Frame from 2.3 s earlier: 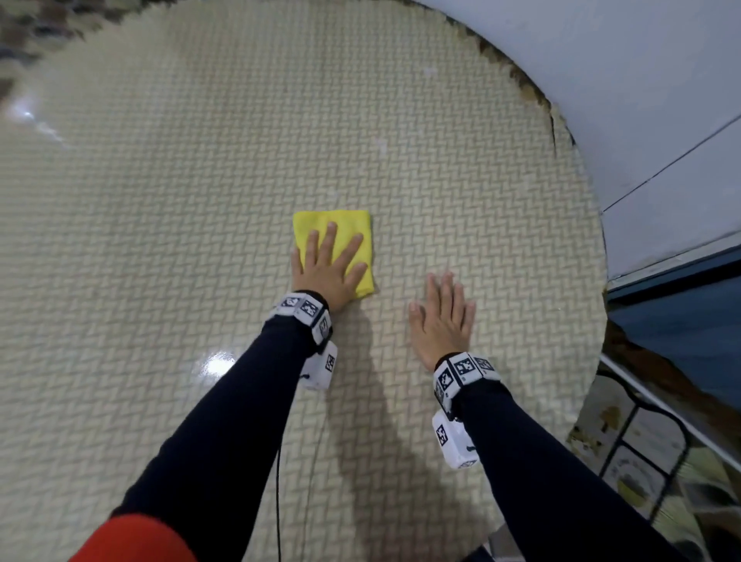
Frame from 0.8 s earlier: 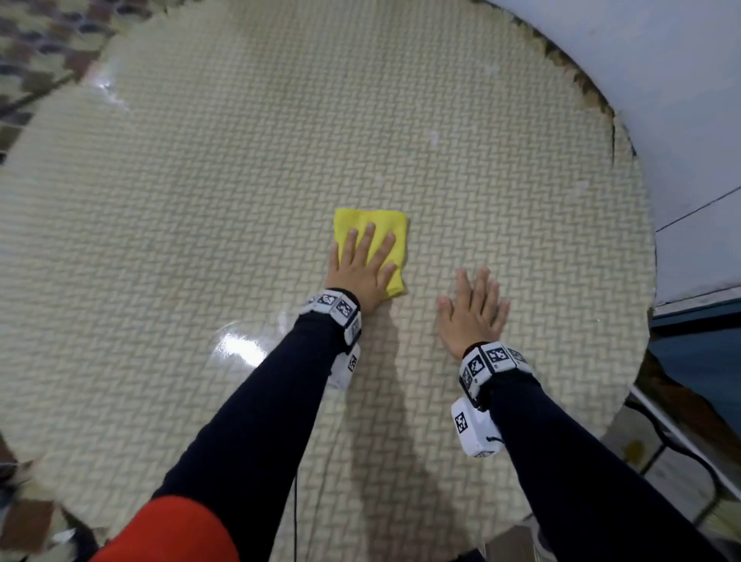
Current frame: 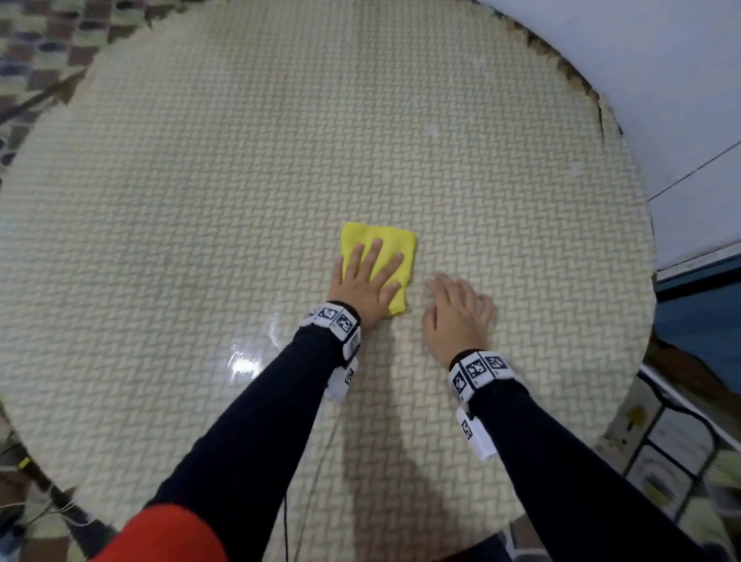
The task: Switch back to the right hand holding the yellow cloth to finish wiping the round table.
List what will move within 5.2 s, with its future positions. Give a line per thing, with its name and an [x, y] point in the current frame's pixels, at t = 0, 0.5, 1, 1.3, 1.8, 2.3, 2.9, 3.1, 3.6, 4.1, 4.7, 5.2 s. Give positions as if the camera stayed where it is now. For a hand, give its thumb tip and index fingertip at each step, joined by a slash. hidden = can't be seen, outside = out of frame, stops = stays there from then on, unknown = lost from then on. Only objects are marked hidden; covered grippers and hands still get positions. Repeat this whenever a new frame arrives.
folded yellow cloth: [377, 265] [316, 325] [265, 278] [298, 347] [220, 299] [340, 362] [253, 404] [333, 420] [231, 452] [324, 381] [454, 432] [365, 348]
left hand: [396, 283]/[396, 253] [347, 335]/[339, 302] [295, 287]/[286, 257] [327, 360]/[317, 325] [248, 304]/[234, 278] [379, 386]/[374, 350] [281, 398]/[255, 372] [372, 434]/[352, 389] [257, 454]/[235, 424] [347, 392]/[336, 364] [479, 464]/[472, 419] [392, 357]/[374, 333]
right hand: [432, 308]/[427, 285] [428, 304]/[429, 281] [428, 305]/[431, 279] [428, 306]/[432, 279] [428, 305]/[431, 280] [428, 327]/[429, 297] [432, 357]/[429, 325] [432, 357]/[429, 325] [432, 356]/[428, 324] [433, 354]/[427, 322] [518, 369]/[509, 337] [539, 368]/[526, 339]

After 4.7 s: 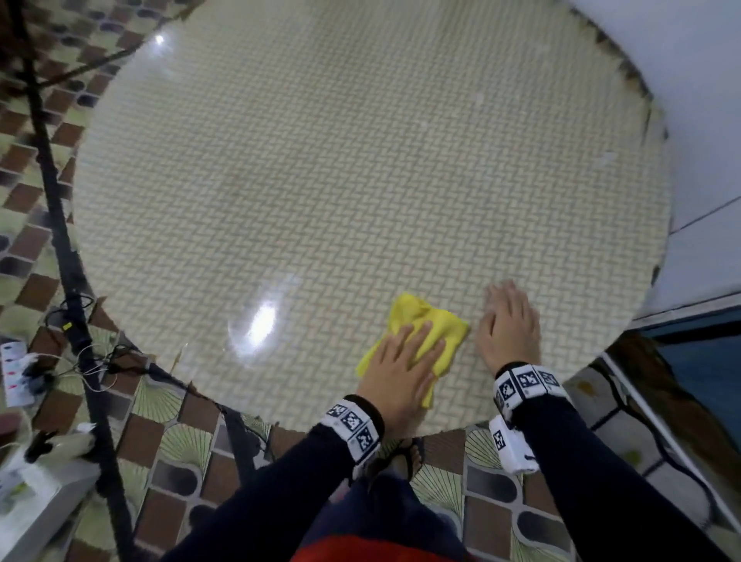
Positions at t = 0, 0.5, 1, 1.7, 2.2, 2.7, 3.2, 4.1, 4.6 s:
folded yellow cloth: [415, 344] [359, 262] [489, 270] [508, 311] [482, 211] [569, 279] [495, 188] [533, 222] [621, 194]
left hand: [428, 375]/[435, 340] [380, 272]/[372, 256] [504, 295]/[512, 267] [526, 338]/[534, 313] [502, 228]/[501, 205] [586, 309]/[585, 289] [514, 201]/[508, 178] [564, 238]/[546, 214] [649, 214]/[650, 189]
right hand: [490, 310]/[491, 284] [510, 314]/[507, 288] [554, 336]/[564, 294] [564, 326]/[573, 293] [594, 303]/[603, 270] [643, 285]/[638, 269] [643, 263]/[643, 250] [638, 253]/[638, 237] [671, 220]/[670, 203]

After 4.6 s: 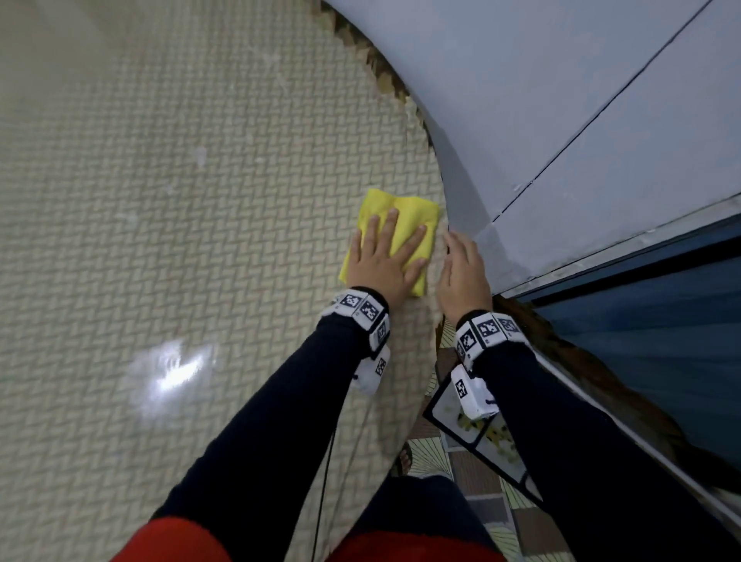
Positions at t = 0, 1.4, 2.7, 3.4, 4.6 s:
folded yellow cloth: [390, 241] [361, 225] [259, 152] [303, 119] [280, 124]
left hand: [422, 259]/[420, 225] [395, 232]/[378, 200] [295, 142]/[262, 127] [335, 110]/[310, 93] [309, 114]/[283, 96]
right hand: [448, 258]/[447, 232] [435, 204]/[426, 182] [409, 158]/[401, 133] [368, 114]/[355, 97] [339, 77]/[332, 75]

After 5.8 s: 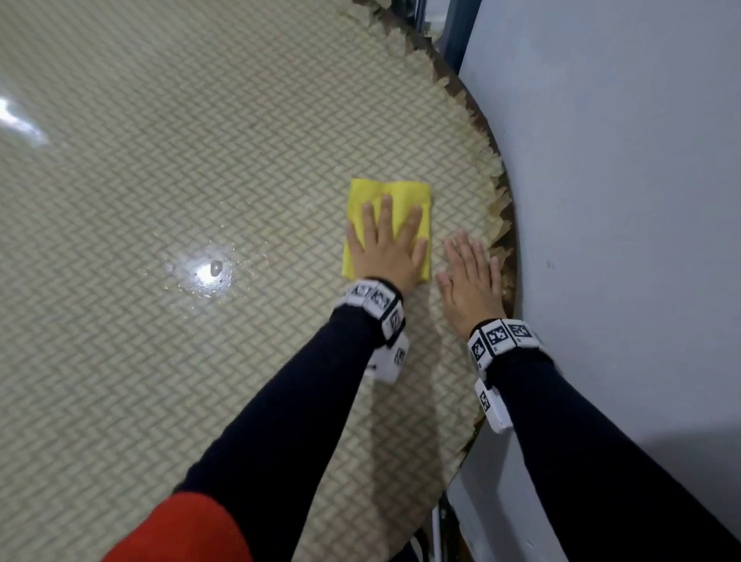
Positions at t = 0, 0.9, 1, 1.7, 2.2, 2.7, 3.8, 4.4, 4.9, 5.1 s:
folded yellow cloth: [388, 229] [307, 273] [326, 262] [323, 237] [333, 189] [340, 170] [347, 271] [297, 203] [348, 251] [279, 213]
left hand: [421, 242]/[411, 208] [343, 275]/[328, 240] [362, 265]/[348, 230] [361, 227]/[338, 197] [372, 189]/[360, 161] [378, 172]/[365, 145] [381, 276]/[368, 246] [338, 202]/[322, 173] [383, 266]/[375, 234] [321, 214]/[306, 183]
right hand: [444, 272]/[449, 240] [402, 234]/[405, 214] [408, 223]/[410, 203] [437, 189]/[439, 166] [433, 198]/[439, 170] [430, 202]/[432, 179] [432, 203]/[433, 179] [438, 208]/[441, 179] [428, 217]/[434, 188] [432, 217]/[435, 187]

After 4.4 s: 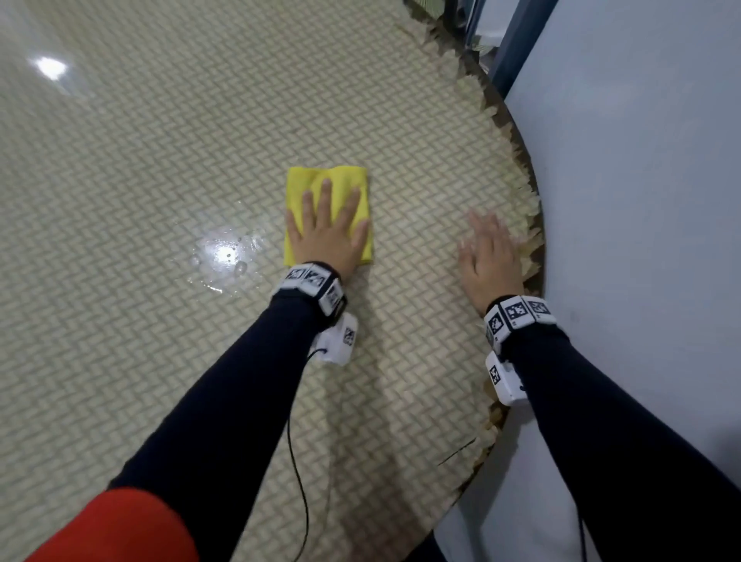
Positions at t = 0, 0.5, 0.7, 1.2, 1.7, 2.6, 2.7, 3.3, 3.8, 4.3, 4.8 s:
folded yellow cloth: [329, 216] [372, 270] [310, 223] [256, 255] [255, 278] [279, 267] [227, 279] [184, 314] [236, 258] [287, 225] [273, 242]
left hand: [369, 221]/[358, 189] [405, 291]/[401, 257] [351, 230]/[340, 198] [173, 276]/[156, 245] [61, 332]/[46, 302] [63, 329]/[56, 298] [64, 330]/[57, 298] [58, 331]/[55, 298] stops
right hand: [468, 242]/[475, 212] [457, 249]/[467, 219] [461, 249]/[468, 219] [299, 251]/[303, 219] [235, 287]/[243, 254] [262, 277]/[276, 246] [213, 290]/[220, 257] [162, 328]/[172, 291] [220, 264]/[229, 234] [270, 233]/[282, 205] [254, 256]/[259, 223]

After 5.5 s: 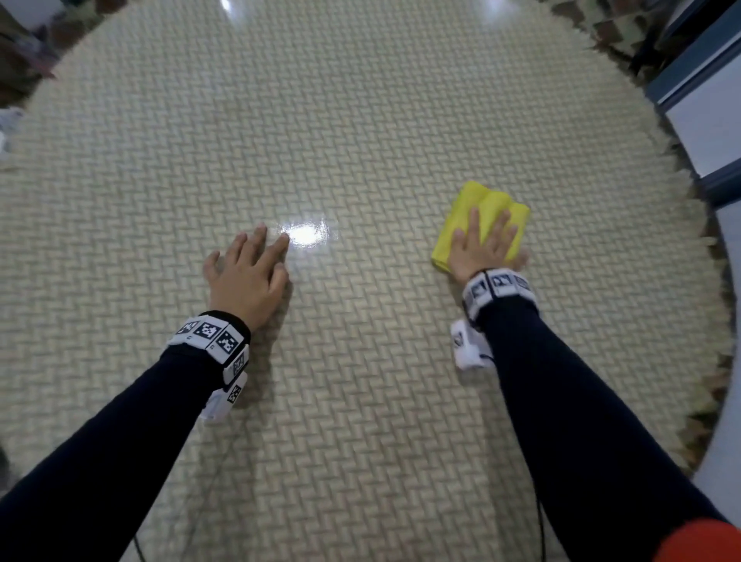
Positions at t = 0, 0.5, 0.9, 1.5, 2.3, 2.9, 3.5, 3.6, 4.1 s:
folded yellow cloth: [480, 232] [471, 282] [349, 330] [339, 322] [296, 246] [286, 246] [225, 254] [174, 290] [252, 279]
left hand: [278, 267]/[285, 239] [222, 260]/[219, 232] [190, 269]/[189, 244] [183, 268]/[187, 247] [96, 270]/[101, 261] [69, 272]/[75, 252] [65, 275]/[70, 253] [66, 275]/[70, 252] [80, 285]/[85, 262]
right hand: [459, 234]/[475, 213] [448, 287]/[466, 261] [325, 339]/[339, 302] [317, 328]/[333, 299] [274, 251]/[294, 222] [262, 250]/[287, 223] [201, 263]/[208, 228] [150, 303]/[154, 270] [221, 280]/[238, 249]

